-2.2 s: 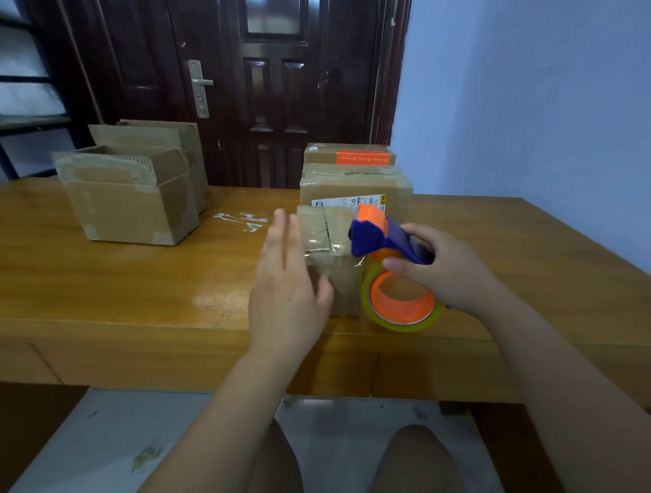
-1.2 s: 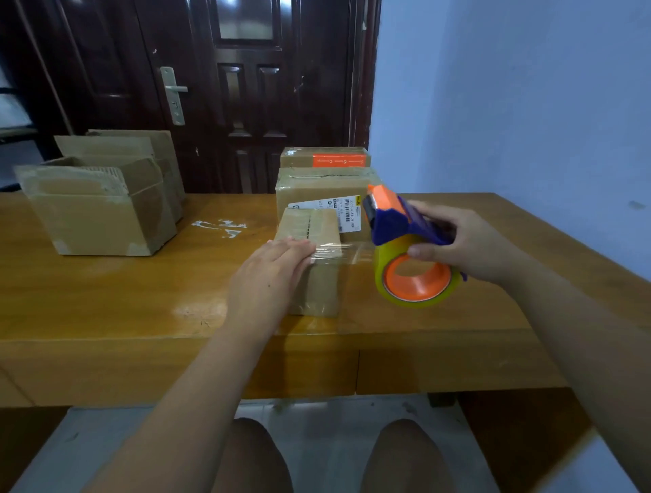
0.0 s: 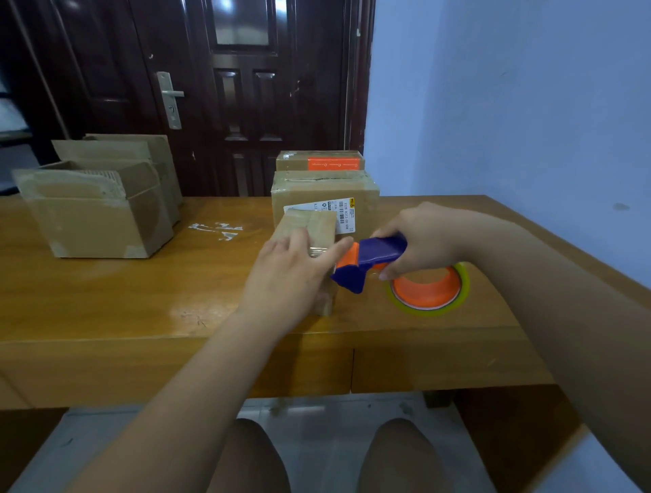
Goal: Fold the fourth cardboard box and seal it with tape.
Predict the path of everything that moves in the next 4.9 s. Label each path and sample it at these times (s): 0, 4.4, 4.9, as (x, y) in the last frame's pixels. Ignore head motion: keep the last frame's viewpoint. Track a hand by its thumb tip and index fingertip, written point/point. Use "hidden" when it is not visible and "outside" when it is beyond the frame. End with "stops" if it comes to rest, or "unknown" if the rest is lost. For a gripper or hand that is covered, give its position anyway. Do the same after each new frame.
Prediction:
blue and orange tape dispenser with tape roll: (409, 270) (376, 307) (373, 308)
left hand: (326, 284)/(344, 229) (331, 260)/(340, 258) unknown
right hand: (371, 273)/(367, 250) (368, 293)/(336, 294) (380, 295)/(330, 243)

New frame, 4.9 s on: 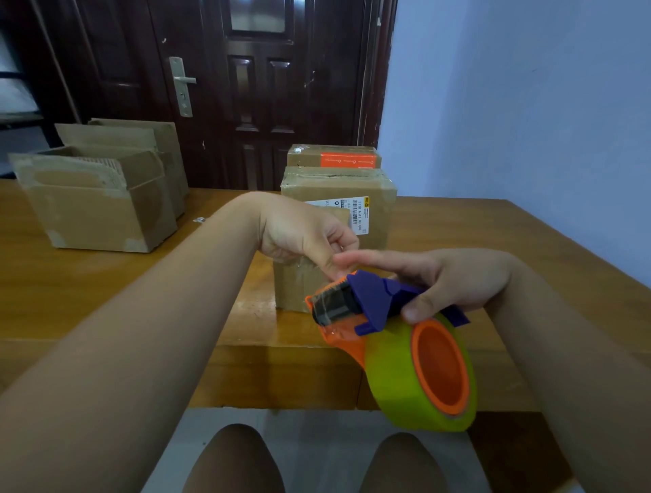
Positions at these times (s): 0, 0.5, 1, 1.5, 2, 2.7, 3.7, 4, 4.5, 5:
small cardboard box: (305, 268) (305, 268) (305, 268) (305, 268) (305, 268) (313, 262) (306, 256) stops
blue and orange tape dispenser with tape roll: (399, 344) (409, 321) (436, 268) (459, 289) stops
right hand: (401, 318)/(345, 254) (411, 289)/(350, 238) (436, 238)/(414, 228) (449, 262)/(438, 261) (446, 261)/(444, 251) (349, 249)/(326, 235) (344, 257)/(329, 235) (343, 260)/(329, 235) (337, 261)/(327, 238) (329, 262)/(327, 238)

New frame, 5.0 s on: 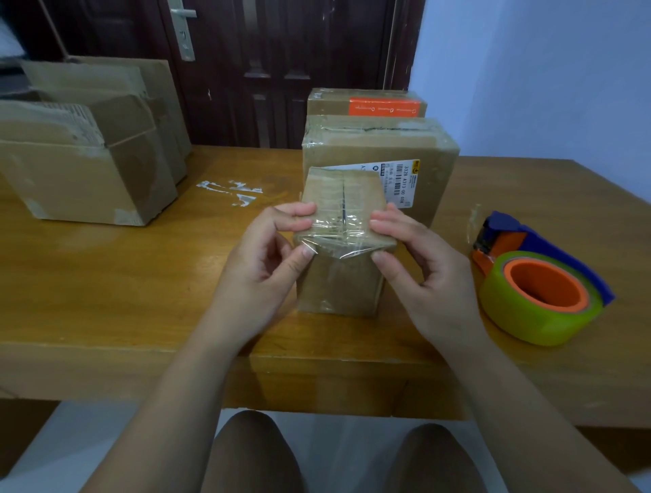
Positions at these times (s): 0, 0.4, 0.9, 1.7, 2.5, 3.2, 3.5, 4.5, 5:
small cardboard box: (342, 244) (343, 248) (343, 247) (340, 265) (371, 327) (455, 310) (448, 337) stops
blue and orange tape dispenser with tape roll: (538, 280) (538, 280) (538, 280) (538, 280) (538, 280) (529, 255) (595, 198) (578, 191) (598, 160)
left hand: (317, 249)/(314, 224) (342, 223)/(345, 209) (341, 251)/(340, 214) (318, 237)/(333, 210) (332, 302)/(350, 245) (452, 255)/(432, 216) (595, 149)/(577, 115) (534, 152)/(479, 115) (490, 147)/(449, 132)
right hand: (374, 252)/(372, 218) (362, 225)/(359, 228) (359, 247)/(351, 212) (379, 240)/(358, 234) (448, 236)/(448, 191) (555, 271)/(550, 264) (604, 216)/(649, 206) (548, 209)/outside (568, 184)/outside

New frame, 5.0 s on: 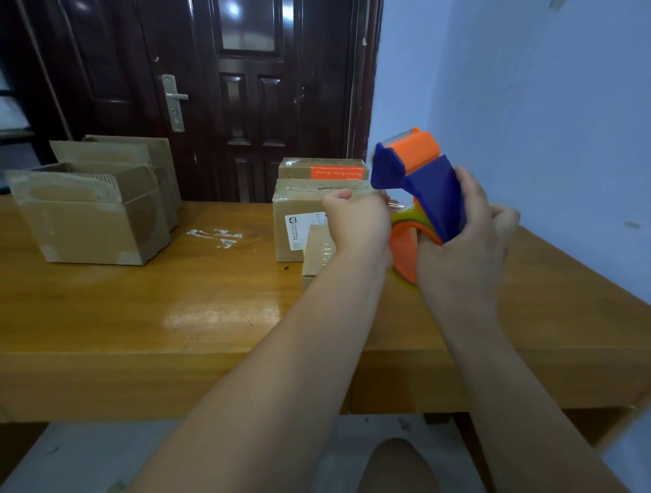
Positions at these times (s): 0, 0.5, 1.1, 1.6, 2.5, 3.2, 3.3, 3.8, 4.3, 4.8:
small cardboard box: (323, 268) (323, 268) (323, 268) (323, 268) (323, 268) (323, 268) (323, 268) (323, 268) (323, 268) (326, 282)
blue and orange tape dispenser with tape roll: (419, 205) (416, 199) (402, 210) (402, 222) (401, 239) (418, 272) (420, 273) (431, 278) (416, 293) (400, 295)
left hand: (383, 199)/(361, 191) (340, 172)/(351, 171) (315, 175)/(320, 185) (308, 206)/(317, 199) (299, 222)/(298, 219) (254, 240)/(260, 246) (255, 246)/(258, 250) (268, 242)/(269, 246) (282, 270)/(282, 273) (286, 270)/(295, 271)
right hand: (412, 218)/(465, 163) (414, 219)/(454, 149) (416, 233)/(428, 167) (422, 239)/(423, 171) (417, 254)/(407, 183) (437, 286)/(413, 231) (441, 287)/(415, 235) (452, 296)/(425, 238) (436, 310)/(408, 256) (418, 312)/(395, 253)

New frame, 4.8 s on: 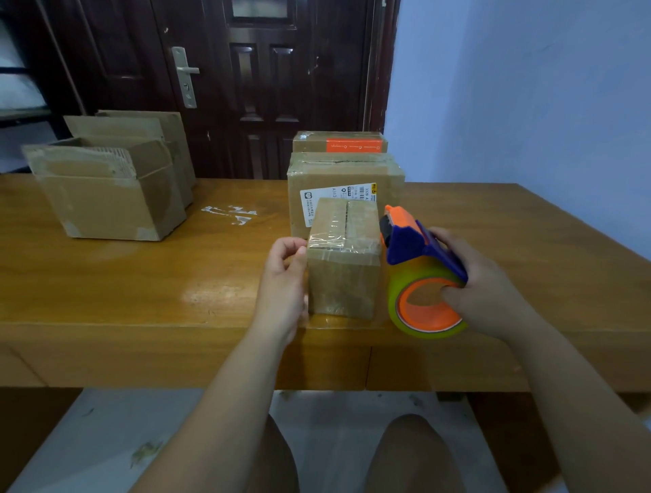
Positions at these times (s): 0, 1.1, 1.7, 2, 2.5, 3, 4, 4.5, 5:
small cardboard box: (345, 258) (322, 260) (325, 260) (329, 260) (333, 261) (328, 257) (329, 255) (326, 254) (322, 252)
blue and orange tape dispenser with tape roll: (422, 272) (395, 274) (428, 239) (456, 255) (447, 277) (439, 262) (446, 301) (444, 266) (447, 266)
left hand: (302, 246)/(311, 247) (338, 265)/(297, 202) (331, 255)/(329, 238) (311, 274)/(326, 238) (325, 261)/(331, 235) (360, 273)/(361, 239) (366, 246)/(358, 263) (363, 294)/(347, 295) (345, 271)/(360, 238)
right hand: (441, 291)/(417, 228) (408, 282)/(389, 234) (417, 243)/(422, 170) (448, 259)/(450, 192) (413, 271)/(388, 224) (401, 253)/(370, 229) (438, 284)/(406, 289) (440, 249)/(425, 260) (436, 246)/(445, 260)

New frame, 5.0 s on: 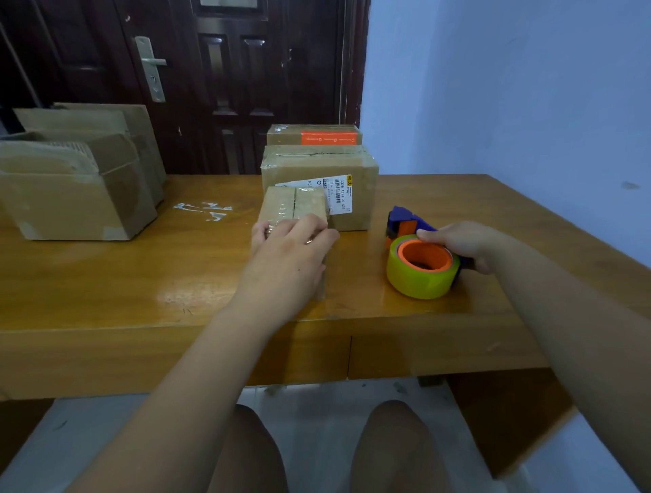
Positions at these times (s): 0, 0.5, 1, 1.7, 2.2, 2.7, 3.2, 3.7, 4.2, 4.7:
small cardboard box: (294, 242) (296, 243) (292, 242) (288, 242) (286, 241) (286, 240) (285, 240) stops
left hand: (322, 262)/(335, 229) (306, 241)/(323, 184) (247, 246)/(253, 222) (254, 241)/(264, 221) (258, 243)/(266, 220) (264, 257)/(269, 222) (269, 237)/(268, 224) (288, 250)/(289, 218) (295, 239)/(290, 223) (277, 242)/(286, 224)
right hand: (411, 235)/(420, 248) (338, 227)/(316, 204) (332, 236)/(312, 219) (328, 239)/(312, 221) (322, 242)/(312, 222) (315, 244)/(311, 219) (333, 210)/(309, 222) (310, 243)/(302, 227) (319, 236)/(307, 226) (321, 234)/(308, 225)

